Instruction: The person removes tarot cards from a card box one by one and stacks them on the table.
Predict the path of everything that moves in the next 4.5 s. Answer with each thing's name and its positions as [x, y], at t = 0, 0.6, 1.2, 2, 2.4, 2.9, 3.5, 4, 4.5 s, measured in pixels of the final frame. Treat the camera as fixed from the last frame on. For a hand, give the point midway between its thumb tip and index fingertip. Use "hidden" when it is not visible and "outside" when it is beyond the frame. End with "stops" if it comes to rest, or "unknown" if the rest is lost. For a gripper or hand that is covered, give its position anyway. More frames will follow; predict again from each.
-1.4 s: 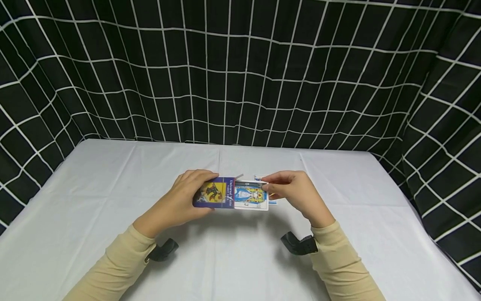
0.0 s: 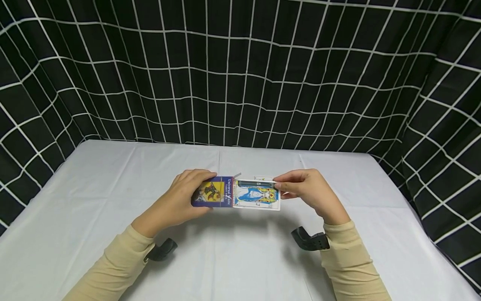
tarot card with blue-robed figure: [257, 195] [258, 196] [263, 182] [271, 176] [266, 183] [263, 186] stops
right hand: [282, 181] [285, 185] [291, 180] [292, 185] [285, 192] [280, 193] [281, 200] stops

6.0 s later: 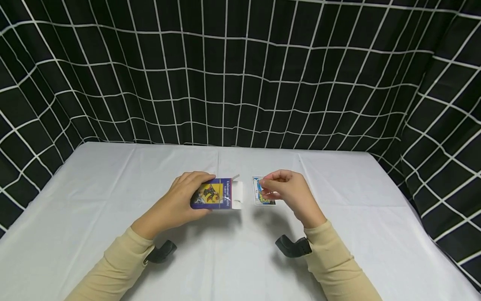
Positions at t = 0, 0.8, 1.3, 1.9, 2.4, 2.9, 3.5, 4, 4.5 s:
right hand: [270, 181] [255, 188] [253, 189] [252, 191] [256, 187] [260, 186] [264, 185] [267, 185] [268, 186]

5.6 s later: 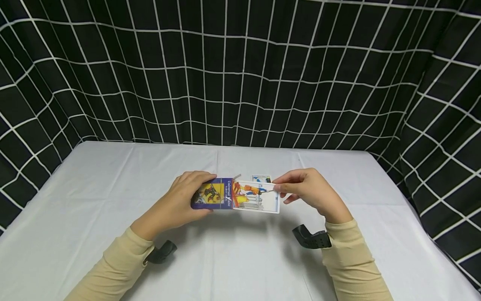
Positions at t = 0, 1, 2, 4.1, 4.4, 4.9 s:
tarot card with orange-clad figure: [256, 196] [259, 198] [261, 185] stops
right hand: [281, 183] [285, 185] [290, 183] [280, 198] stops

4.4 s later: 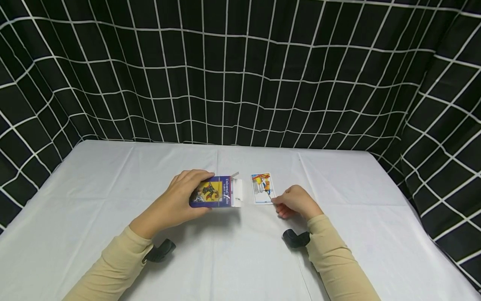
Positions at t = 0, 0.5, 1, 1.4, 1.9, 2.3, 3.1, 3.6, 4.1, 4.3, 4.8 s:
right hand: [281, 199] [282, 199] [282, 200] [282, 195] [276, 180] [263, 184] [253, 188] [255, 189] [262, 188] [264, 188] [275, 190]

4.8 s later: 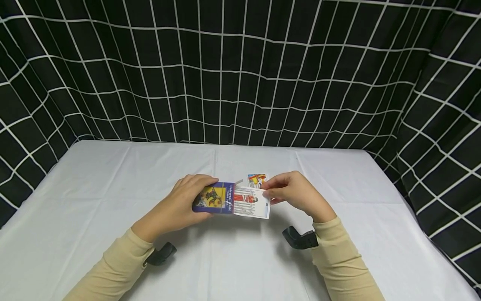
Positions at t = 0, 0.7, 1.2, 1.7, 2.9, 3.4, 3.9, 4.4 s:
tarot card with red-robed figure: [247, 201] [265, 194] [267, 188] [268, 179] [261, 182] [261, 187] stops
right hand: [272, 189] [289, 186] [292, 183] [292, 181] [279, 187] [279, 195] [279, 198] [280, 199]

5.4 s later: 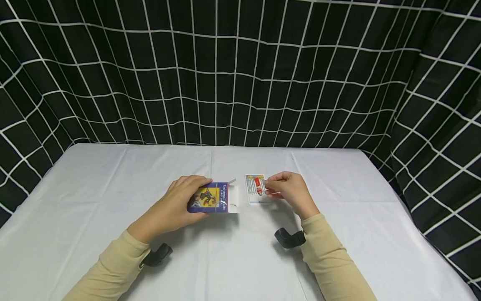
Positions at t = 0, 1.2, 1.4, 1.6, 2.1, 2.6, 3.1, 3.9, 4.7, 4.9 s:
tarot card with yellow-clad figure: hidden hidden [234, 202] [235, 202] [237, 199] [239, 205] [248, 208] [262, 187] [261, 182] [261, 183]
right hand: [274, 180] [246, 189] [246, 189] [248, 188] [254, 186] [260, 191] [272, 195] [287, 188] [278, 191] [278, 192]

